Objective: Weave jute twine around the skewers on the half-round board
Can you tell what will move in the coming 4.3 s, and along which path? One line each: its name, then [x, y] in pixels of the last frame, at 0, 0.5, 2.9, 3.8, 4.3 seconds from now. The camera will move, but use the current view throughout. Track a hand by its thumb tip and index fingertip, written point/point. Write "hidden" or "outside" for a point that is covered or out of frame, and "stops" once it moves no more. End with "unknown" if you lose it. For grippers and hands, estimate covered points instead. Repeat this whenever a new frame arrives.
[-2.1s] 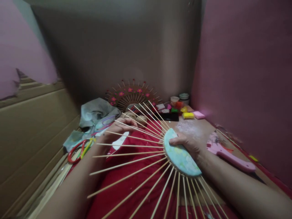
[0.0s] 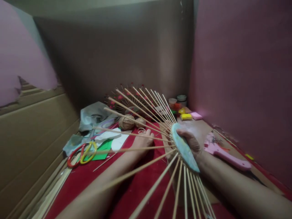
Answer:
half-round board with skewers: [183, 148] [172, 125] [124, 133] [108, 132] [104, 131]
strand of jute twine: [143, 130] hidden hidden [163, 138] [163, 135]
left hand: [154, 136]/[154, 137] [159, 141]/[162, 133] [127, 130]/[128, 127] [113, 130]/[112, 126] [108, 129]/[107, 125]
right hand: [175, 134]/[173, 133] [176, 114]/[175, 113] unknown

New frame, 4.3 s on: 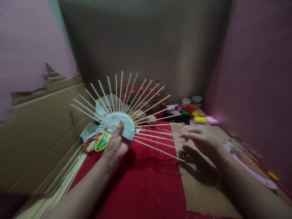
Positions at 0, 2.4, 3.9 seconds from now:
half-round board with skewers: [120, 125] [128, 128] [121, 126]
strand of jute twine: [179, 137] [170, 142] [175, 139]
left hand: [123, 122]/[123, 119] [129, 126]/[130, 122] [124, 123]/[123, 119]
right hand: [183, 134]/[183, 138] [172, 143]/[175, 147] [175, 138]/[180, 143]

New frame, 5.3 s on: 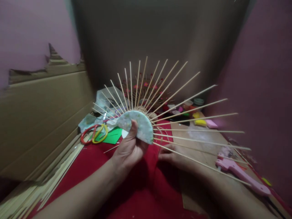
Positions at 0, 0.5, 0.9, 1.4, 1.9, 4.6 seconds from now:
half-round board with skewers: [136, 125] [139, 129] [145, 132] [149, 134] [148, 134] [146, 131]
strand of jute twine: [161, 141] [160, 146] [166, 145] [169, 146] [171, 144] [166, 149]
left hand: [135, 120]/[140, 115] [144, 125]/[145, 123] [154, 136]/[154, 142] [159, 142]/[161, 144] [158, 141]/[162, 143] [149, 134]/[161, 140]
right hand: [159, 158]/[161, 161] [164, 149]/[160, 143] [173, 148]/[171, 143] [171, 148]/[175, 150] [172, 147]/[175, 149] [164, 149]/[159, 142]

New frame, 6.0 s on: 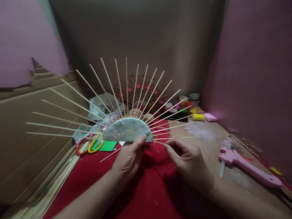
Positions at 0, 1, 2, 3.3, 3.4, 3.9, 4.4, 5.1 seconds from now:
half-round board with skewers: [128, 130] [118, 124] [129, 128] [141, 135] [142, 136] [138, 133] [137, 132] [126, 126]
strand of jute twine: [162, 144] [177, 130] [160, 140] [164, 143] [166, 141] [168, 135] [170, 133] [183, 126]
left hand: [146, 137]/[146, 135] [139, 130]/[138, 127] [142, 136]/[144, 135] [153, 145]/[154, 147] [153, 146]/[155, 148] [152, 144]/[151, 143] [148, 143]/[145, 142] [140, 135]/[138, 133]
right hand: [168, 146]/[166, 150] [180, 127]/[179, 130] [168, 146]/[161, 137] [162, 145]/[164, 144] [164, 144]/[165, 144] [168, 135]/[171, 139] [169, 135]/[173, 139] [192, 132]/[190, 128]

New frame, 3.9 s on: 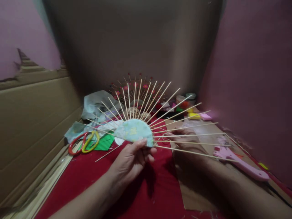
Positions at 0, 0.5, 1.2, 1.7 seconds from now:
half-round board with skewers: [135, 131] [133, 131] [123, 125] [118, 122]
strand of jute twine: [165, 134] [167, 132] [180, 124] [186, 125]
left hand: [149, 143]/[148, 142] [145, 141]/[142, 140] [137, 134]/[135, 132] [134, 130]/[133, 130]
right hand: [165, 134]/[168, 138] [167, 133]/[170, 137] [189, 131]/[187, 127] [190, 130]/[195, 129]

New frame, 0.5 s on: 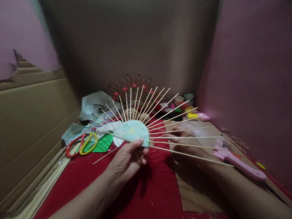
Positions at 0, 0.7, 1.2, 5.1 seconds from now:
half-round board with skewers: [132, 132] [121, 126] [117, 123] [100, 126]
small ball of jute twine: [144, 118] [144, 118] [144, 118] [137, 119]
strand of jute twine: [166, 133] [178, 125] [185, 125] [178, 50]
left hand: [144, 142]/[141, 142] [136, 135]/[134, 133] [133, 132]/[132, 131] [118, 142]/[109, 152]
right hand: [166, 134]/[169, 138] [188, 132]/[185, 128] [189, 130]/[194, 129] [199, 8]/[186, 20]

